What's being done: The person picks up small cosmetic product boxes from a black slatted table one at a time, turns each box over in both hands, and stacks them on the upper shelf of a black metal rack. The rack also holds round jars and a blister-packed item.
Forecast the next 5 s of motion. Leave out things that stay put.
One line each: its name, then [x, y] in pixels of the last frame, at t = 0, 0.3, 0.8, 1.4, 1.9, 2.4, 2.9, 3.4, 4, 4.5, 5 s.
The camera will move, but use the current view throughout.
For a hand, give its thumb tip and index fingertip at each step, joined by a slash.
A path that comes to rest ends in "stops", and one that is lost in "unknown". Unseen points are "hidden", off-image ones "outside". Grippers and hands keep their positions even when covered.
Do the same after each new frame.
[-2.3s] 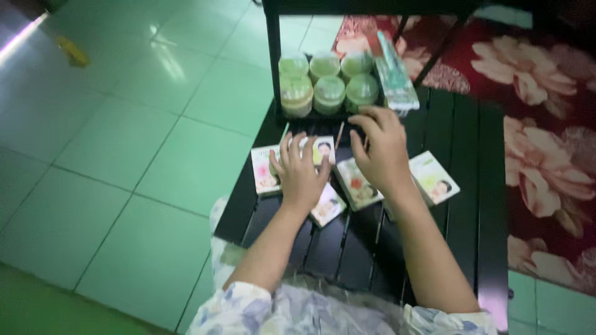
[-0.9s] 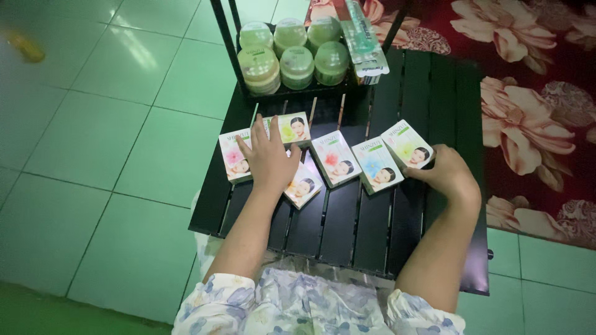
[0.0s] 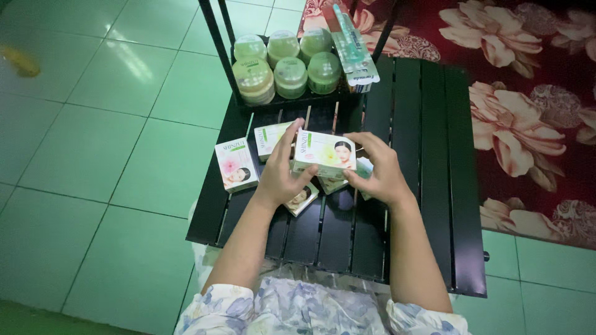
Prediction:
soap box with green flower: [325, 152] [324, 149] [323, 151] [332, 132] outside outside outside stops
soap box with green flower: [274, 139] [274, 139] [274, 139] [274, 139] [274, 139] [274, 139] [274, 139] [274, 139] [285, 138] [290, 138] [300, 131]
left hand: [320, 166]/[296, 121] [319, 165]/[297, 126] [325, 170]/[294, 121] [304, 149]/[273, 113] [292, 144]/[268, 117] [296, 144]/[274, 117] [297, 146]/[275, 118] [297, 148]/[276, 121] [282, 139]/[276, 129] [298, 157]/[268, 132] [305, 153]/[279, 120]
right hand: [343, 170]/[346, 135] [338, 170]/[343, 129] [335, 173]/[342, 131] [344, 155]/[352, 113] outside outside outside outside [332, 147]/[338, 130] [312, 158]/[320, 132] [312, 156]/[329, 113]

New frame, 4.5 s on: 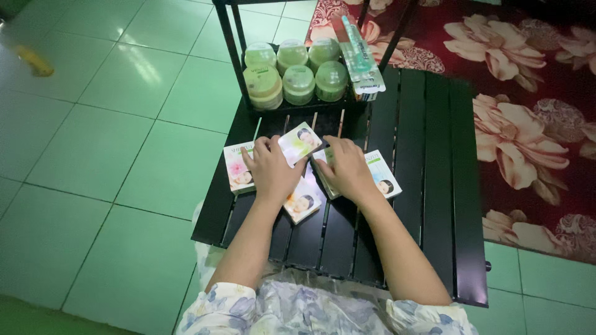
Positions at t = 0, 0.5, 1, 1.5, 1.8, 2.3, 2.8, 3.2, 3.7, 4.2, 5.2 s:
soap box with green flower: [298, 143] [308, 136] [316, 143] [310, 143] [307, 144] [352, 75] outside outside outside outside hidden
left hand: [305, 162]/[276, 137] [312, 157]/[289, 126] [323, 164]/[292, 117] [306, 151]/[285, 119] [294, 145]/[283, 119] [288, 142]/[278, 120] [295, 145]/[286, 125] [294, 145]/[288, 127] [295, 145]/[289, 129] [296, 145]/[291, 130] [301, 153]/[278, 127]
right hand: [318, 162]/[327, 138] [319, 160]/[337, 120] [331, 159]/[337, 121] [323, 163]/[333, 120] [315, 167]/[326, 128] [372, 98]/[375, 51] outside outside outside outside [360, 188]/[381, 142]

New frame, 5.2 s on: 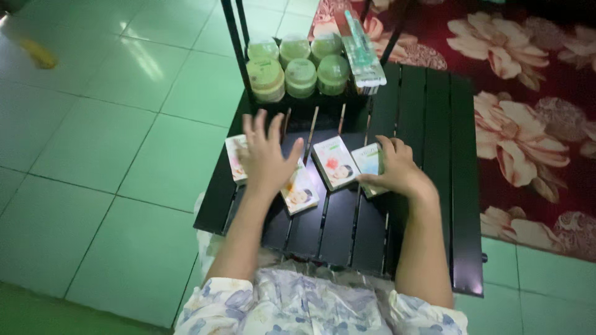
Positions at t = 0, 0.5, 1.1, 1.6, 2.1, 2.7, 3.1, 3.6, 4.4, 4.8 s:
soap box with blue flower: [371, 167] [366, 144] [371, 124] [319, 142] [295, 125] [293, 127] [293, 127] [293, 125] [308, 40] outside
soap box with orange flower: [298, 189] [312, 171] [318, 168] stops
soap box with pink flower: [238, 157] [259, 139] [294, 122] [285, 112] stops
blister-packed toothbrush: [362, 51] [362, 51] [362, 51] [362, 51] [362, 51] [327, 61] [357, 48] [356, 38] stops
left hand: [300, 143]/[278, 118] [313, 172]/[288, 136] [300, 128]/[293, 111] [318, 166]/[310, 115] [304, 146]/[277, 107] [304, 148]/[277, 107] [304, 149]/[278, 107] [305, 147]/[278, 107] [262, 125]/[240, 86] [268, 117]/[246, 92]
right hand: [359, 180]/[379, 135] [354, 165]/[384, 120] [369, 145]/[391, 125] [332, 168]/[340, 127] [348, 114]/[348, 112] [344, 98]/[342, 96] [380, 82]/[376, 81] [373, 92]/[371, 98] [339, 72]/[341, 14] outside

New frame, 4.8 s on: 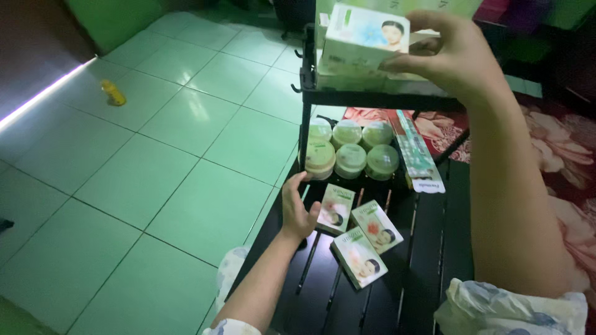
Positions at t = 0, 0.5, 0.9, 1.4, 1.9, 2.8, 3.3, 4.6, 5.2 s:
soap box with blue flower: [367, 35] [358, 44] [357, 42] hidden hidden hidden hidden hidden hidden
soap box with red flower: [376, 226] [376, 226] [376, 226] [376, 226] [379, 230] [368, 238] [364, 227] stops
left hand: [319, 202]/[302, 175] [323, 202]/[307, 176] [324, 202]/[311, 176] [337, 211]/[331, 191] [352, 227]/[350, 212] [357, 255]/[353, 191] [359, 249]/[345, 194] [364, 249]/[353, 199] [361, 250]/[348, 203]
right hand: [386, 71]/[396, 26] [380, 73]/[387, 37] [377, 73]/[383, 35] [415, 191]/[423, 182] [373, 248]/[395, 225] [380, 264]/[387, 224] [375, 249]/[397, 224] [377, 249]/[396, 238] [376, 249]/[396, 239]

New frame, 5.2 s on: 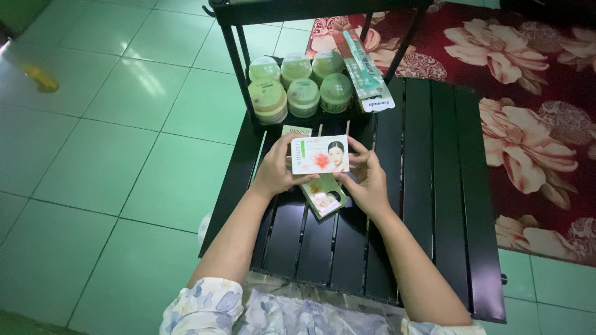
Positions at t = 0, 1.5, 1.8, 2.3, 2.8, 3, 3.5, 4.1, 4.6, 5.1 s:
soap box with red flower: [319, 154] [320, 159] [339, 148] outside outside outside outside outside stops
soap box with orange flower: [324, 195] [324, 195] [324, 195] [324, 195] [324, 195] [324, 195] [324, 195] [324, 195] [317, 181] [329, 164]
left hand: [319, 177]/[299, 134] [300, 161]/[302, 130] [295, 155]/[291, 121] [284, 142]/[270, 115] [286, 143]/[271, 116] [287, 144]/[274, 117] [287, 143]/[275, 117] [284, 141]/[273, 117] [300, 148]/[297, 136] [314, 171]/[308, 129]
right hand: [335, 174]/[351, 160] [332, 181]/[346, 137] [356, 171]/[359, 129] outside outside outside outside outside [314, 212]/[323, 160] [332, 188]/[342, 146]

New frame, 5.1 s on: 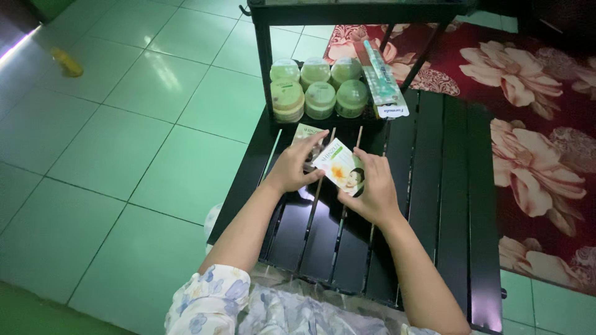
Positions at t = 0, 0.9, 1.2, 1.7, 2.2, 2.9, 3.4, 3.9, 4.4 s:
soap box with orange flower: [341, 167] [325, 164] [332, 157] [353, 145] [351, 149] [334, 164] [331, 166] stops
soap box with pink flower: [308, 140] [308, 140] [307, 137] [349, 168] [362, 157] stops
left hand: [326, 173]/[323, 132] [314, 157]/[314, 136] [314, 159]/[310, 126] [321, 167]/[328, 144] [335, 174]/[315, 125] [336, 187]/[321, 143] [333, 190]/[320, 147] [332, 187]/[321, 147] [334, 193]/[321, 147]
right hand: [342, 191]/[355, 150] [342, 183]/[349, 147] [348, 175]/[353, 149] [368, 163]/[377, 139] [368, 164]/[377, 139] [359, 167]/[357, 159] [355, 169]/[356, 147] [357, 169]/[356, 147] [360, 167]/[357, 152]

